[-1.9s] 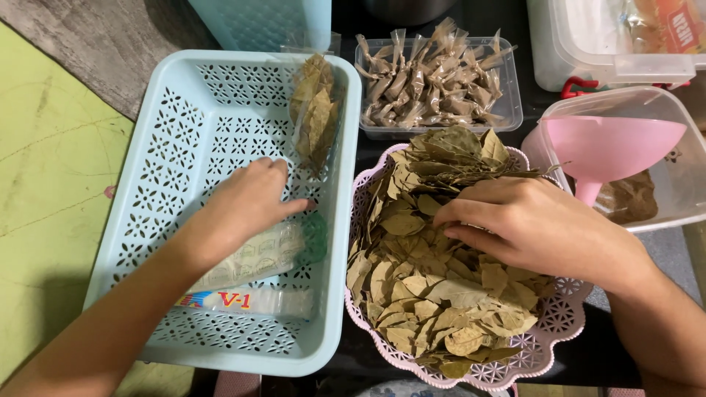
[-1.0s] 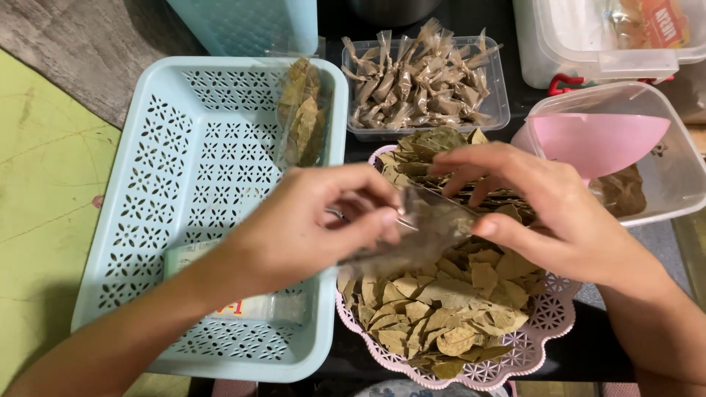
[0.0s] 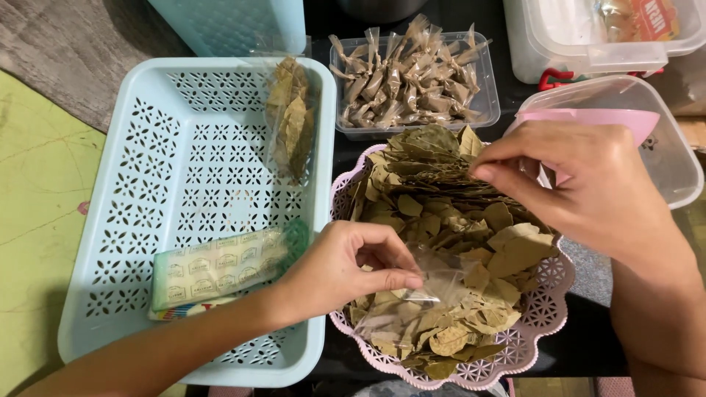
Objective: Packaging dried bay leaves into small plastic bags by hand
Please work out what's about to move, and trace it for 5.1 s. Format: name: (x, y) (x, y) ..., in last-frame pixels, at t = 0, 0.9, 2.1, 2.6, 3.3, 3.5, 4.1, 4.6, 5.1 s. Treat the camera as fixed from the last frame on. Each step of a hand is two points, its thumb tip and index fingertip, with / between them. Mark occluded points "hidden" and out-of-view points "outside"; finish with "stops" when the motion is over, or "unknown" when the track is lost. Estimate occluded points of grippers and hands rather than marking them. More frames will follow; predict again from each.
small clear plastic bag: (414, 296) (411, 282) (413, 269) (410, 271) (410, 261) (409, 261) (403, 268) (408, 266) (413, 266)
pale oval bay leaf: hidden hidden (439, 191) (460, 217) (423, 222) (420, 224) (394, 276) (389, 282) (390, 281)
left hand: (417, 288)/(415, 277) (414, 274)/(413, 260) (408, 264)/(410, 252) (405, 264)/(405, 254) (398, 249)/(402, 239) (398, 247)/(400, 242) (403, 252)/(409, 239) (404, 260)/(408, 247) (402, 259)/(408, 246)
right hand: (476, 175)/(474, 162) (444, 208)/(447, 194) (476, 200)/(454, 131) (487, 208)/(470, 189) (452, 207)/(442, 189) (443, 213)/(439, 178) (442, 256)/(431, 257) (433, 192)/(415, 162) (446, 197)/(425, 182)

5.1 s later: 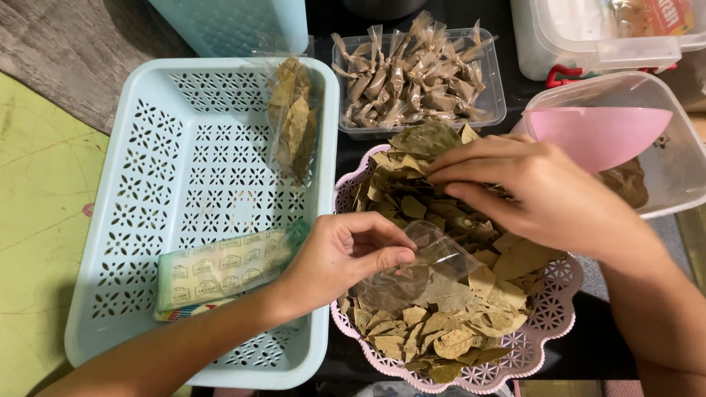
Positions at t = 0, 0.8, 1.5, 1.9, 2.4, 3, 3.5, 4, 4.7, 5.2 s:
small clear plastic bag: (417, 268) (413, 265) (413, 260) (410, 255) (405, 261) (411, 259) (403, 259) (394, 263) (419, 242) (432, 241)
yellowish bay leaf: hidden (471, 185) (474, 178) (472, 201) (446, 234) (435, 222) (417, 232) (391, 276) (410, 258) (414, 261)
large spotted green bay leaf: (426, 139) (426, 139) (426, 139) (426, 139) (426, 139) (426, 139) (426, 139) (426, 139) (426, 139) (407, 148)
left hand: (406, 261)/(412, 248) (406, 260)/(406, 247) (402, 255)/(402, 243) (400, 251)/(399, 235) (401, 253)/(402, 238) (402, 252)/(403, 235) (400, 250)/(401, 237) (396, 244)/(395, 219) (405, 259)/(410, 235) (407, 272)/(411, 242)
right hand: (451, 198)/(430, 183) (479, 186)/(456, 191) (496, 185)/(473, 157) (491, 191)/(482, 174) (467, 226)/(445, 208) (464, 214)/(461, 182) (444, 221)/(440, 206) (417, 250)/(411, 229) (444, 212)/(432, 208) (429, 162)/(426, 138)

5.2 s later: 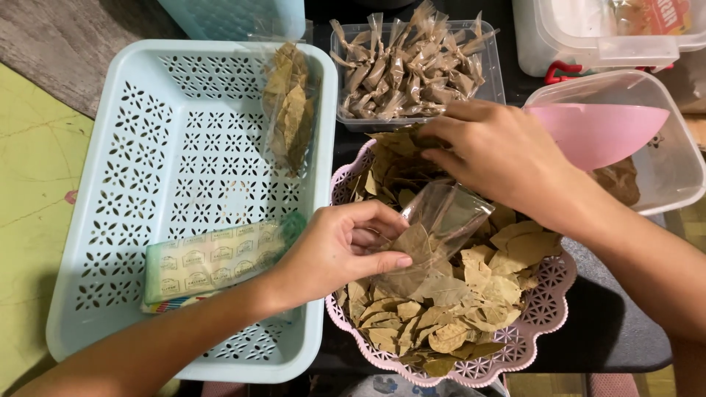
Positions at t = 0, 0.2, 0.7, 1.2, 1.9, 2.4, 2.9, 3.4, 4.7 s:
large spotted green bay leaf: (406, 140) (403, 140) (440, 133) (456, 150) (524, 159) (469, 203) (513, 148) (488, 165) (497, 181)
right hand: (428, 154)/(425, 130) (409, 146)/(405, 119) (467, 121)/(463, 117) (490, 145)/(475, 119) (539, 128)/(541, 76) (479, 182)/(458, 137) (537, 134)/(566, 67) (505, 155)/(518, 88) (517, 165)/(512, 110)

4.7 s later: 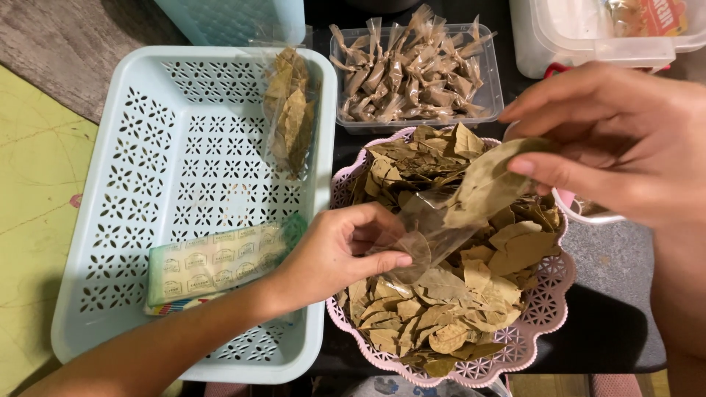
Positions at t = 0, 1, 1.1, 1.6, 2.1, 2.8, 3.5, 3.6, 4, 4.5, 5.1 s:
small clear plastic bag: (425, 237) (421, 234) (421, 233) (419, 233) (415, 235) (413, 240) (413, 241) (412, 239) (413, 236) (413, 238) (407, 248)
large spotted green bay leaf: (494, 181) (435, 205) (432, 203) (429, 206) (423, 199) (422, 215) (423, 220) (419, 220) (419, 216) (420, 218) (414, 233)
left hand: (402, 265)/(403, 243) (402, 257)/(404, 234) (403, 256)/(403, 233) (402, 257)/(404, 230) (402, 259)/(402, 235) (402, 258)/(400, 225) (404, 257)/(404, 221) (402, 256)/(402, 225) (403, 255)/(404, 224) (402, 252)/(404, 219) (403, 258)/(404, 211)
right hand: (513, 166)/(508, 111) (464, 185)/(452, 162) (455, 177)/(452, 161) (447, 181)/(438, 166) (437, 191)/(416, 151) (449, 188)/(435, 181) (442, 204)/(438, 199) (432, 203)/(424, 190) (434, 196)/(429, 181) (439, 199)/(436, 191) (427, 212)/(428, 203)

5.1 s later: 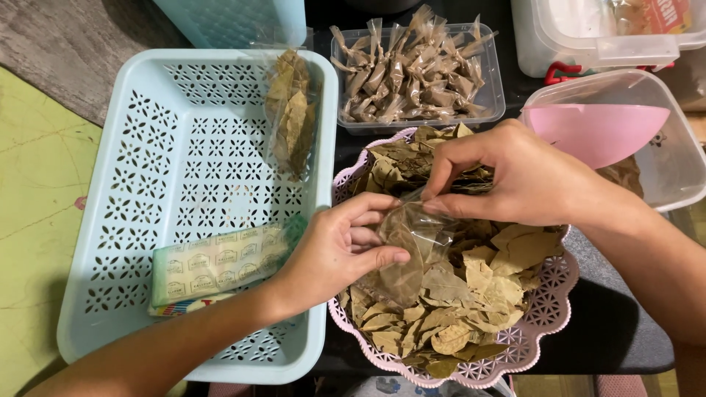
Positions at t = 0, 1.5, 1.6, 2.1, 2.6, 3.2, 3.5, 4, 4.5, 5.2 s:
small clear plastic bag: (408, 248) (396, 251) (394, 250) (405, 212) (408, 215) (408, 223) (417, 225) (428, 220) (427, 219) (414, 220)
yellowish bay leaf: (400, 262) (385, 263) (385, 262) (404, 223) (406, 224) (405, 227) (409, 231) (408, 243) stops
large spotted green bay leaf: (415, 234) (403, 237) (399, 234) (410, 194) (411, 203) (406, 209) hidden hidden hidden hidden
left hand: (404, 258)/(404, 212) (399, 244)/(396, 188) (397, 245)/(391, 183) (390, 235)/(387, 182) (393, 237)/(382, 174) (395, 238)/(383, 173) (400, 247)/(393, 184) (400, 260)/(407, 209) (404, 255)/(408, 221) (401, 252)/(405, 221)
right hand: (428, 212)/(428, 204) (415, 217)/(388, 209) (415, 214)/(397, 206) (434, 192)/(428, 175) (431, 197)/(417, 187) (425, 194)/(410, 178) (454, 175)/(428, 169) (485, 144)/(473, 134) (522, 156)/(511, 143) (517, 179)/(484, 157)

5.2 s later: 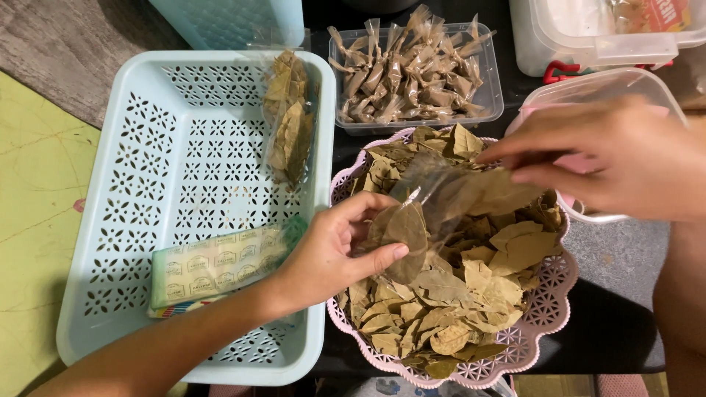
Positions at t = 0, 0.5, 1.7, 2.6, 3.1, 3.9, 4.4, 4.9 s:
small clear plastic bag: (413, 221) (409, 222) (414, 229) (410, 225) (412, 223) (411, 225) (418, 234) (418, 231)
large tan bay leaf: hidden hidden (492, 108) (436, 181) (429, 206) (407, 229) (409, 245) (411, 236)
right hand: (516, 179)/(482, 157) (462, 224)/(464, 200) (519, 111)/(568, 13) (462, 171)/(466, 113) (460, 174)/(455, 161) (429, 189)/(408, 177) (440, 203)/(432, 187) (489, 165)/(474, 154)

